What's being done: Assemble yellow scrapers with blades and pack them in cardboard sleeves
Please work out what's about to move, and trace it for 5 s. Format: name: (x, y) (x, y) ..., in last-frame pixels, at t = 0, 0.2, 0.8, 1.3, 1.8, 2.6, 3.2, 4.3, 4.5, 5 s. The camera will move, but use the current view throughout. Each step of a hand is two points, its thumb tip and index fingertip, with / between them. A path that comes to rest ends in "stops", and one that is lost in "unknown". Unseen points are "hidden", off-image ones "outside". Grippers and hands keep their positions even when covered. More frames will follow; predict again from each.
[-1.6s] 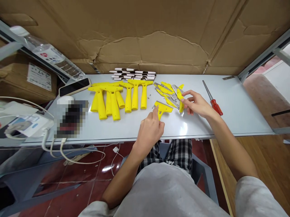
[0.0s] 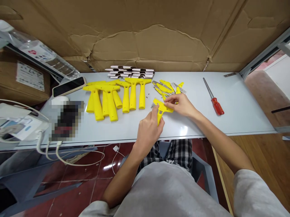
yellow scraper: (160, 113) (160, 113) (157, 112) (153, 111) (156, 111) (156, 116) (158, 116) (159, 116) (159, 116) (156, 116)
yellow blade clamp plate: (180, 106) (179, 105) (177, 105) (177, 105) (182, 102) (184, 98) stops
left hand: (160, 118)/(158, 106) (160, 118)/(158, 104) (158, 116)/(155, 102) (155, 111)/(152, 100) (163, 108)/(163, 102) (164, 116)/(159, 118) (166, 116)/(160, 119) (168, 117)/(162, 115) (167, 118)/(162, 116) (164, 114)/(161, 113)
right hand: (164, 104)/(164, 104) (164, 104)/(164, 104) (166, 94)/(169, 99) (174, 92)/(174, 94) (181, 100)/(178, 101) unknown

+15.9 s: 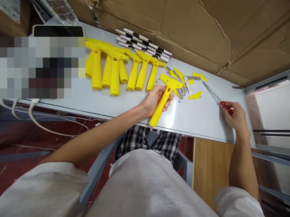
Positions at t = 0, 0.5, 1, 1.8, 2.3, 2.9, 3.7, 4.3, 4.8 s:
yellow scraper: (164, 99) (156, 104) (157, 97) (166, 91) (165, 93) (164, 95) (165, 96) (167, 94) (169, 82)
red-handled screwdriver: (220, 102) (214, 97) (224, 102) stops
left hand: (167, 86)/(169, 93) (162, 91)/(160, 94) (167, 98)/(163, 80) (177, 85)/(171, 88) (177, 90)/(171, 93) (174, 91)/(171, 94) (175, 93)/(172, 96) (176, 94)/(176, 92) (169, 85)/(179, 71)
right hand: (224, 109)/(224, 103) (214, 98)/(213, 91) (184, 90)/(179, 91) (181, 93)/(180, 96) (178, 88)/(177, 90) (174, 88)/(177, 90) (175, 88)/(180, 84) (180, 86)/(183, 82) (192, 86)/(192, 86)

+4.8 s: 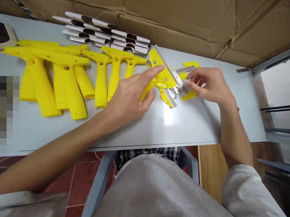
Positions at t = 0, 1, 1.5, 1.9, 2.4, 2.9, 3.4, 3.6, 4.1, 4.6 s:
yellow scraper: (150, 86) (147, 84) (156, 91) (160, 94) (161, 95) (164, 100) (161, 99) (156, 93) (157, 93) (153, 91)
left hand: (151, 91)/(161, 68) (148, 93)/(158, 80) (152, 101)/(164, 91) (154, 107)/(170, 94) (154, 107)/(171, 95) (156, 112)/(173, 102) (157, 107)/(171, 96) (155, 99)/(165, 87) (154, 101)/(166, 92) (152, 96)/(162, 85)
right hand: (184, 84)/(185, 83) (180, 95)/(174, 93) (178, 94)/(165, 82) (178, 93)/(165, 83) (177, 94)/(166, 72) (178, 96)/(169, 84) (180, 92)/(173, 74) (181, 88)/(178, 71) (178, 91)/(171, 90) (187, 83)/(182, 82)

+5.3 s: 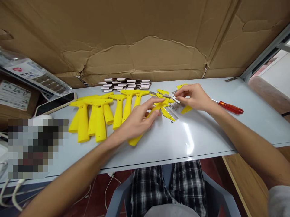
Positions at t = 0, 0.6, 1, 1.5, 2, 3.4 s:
yellow scraper: (149, 118) (156, 122) stops
left hand: (159, 111)/(163, 101) (167, 114)/(165, 104) (169, 115)/(166, 107) (170, 115)/(167, 110) (170, 117)/(166, 108) (165, 111)/(163, 105)
right hand: (176, 99)/(175, 98) (170, 103)/(169, 101) (167, 105)/(167, 103) (165, 107)/(167, 104) (165, 107)/(166, 105) unknown

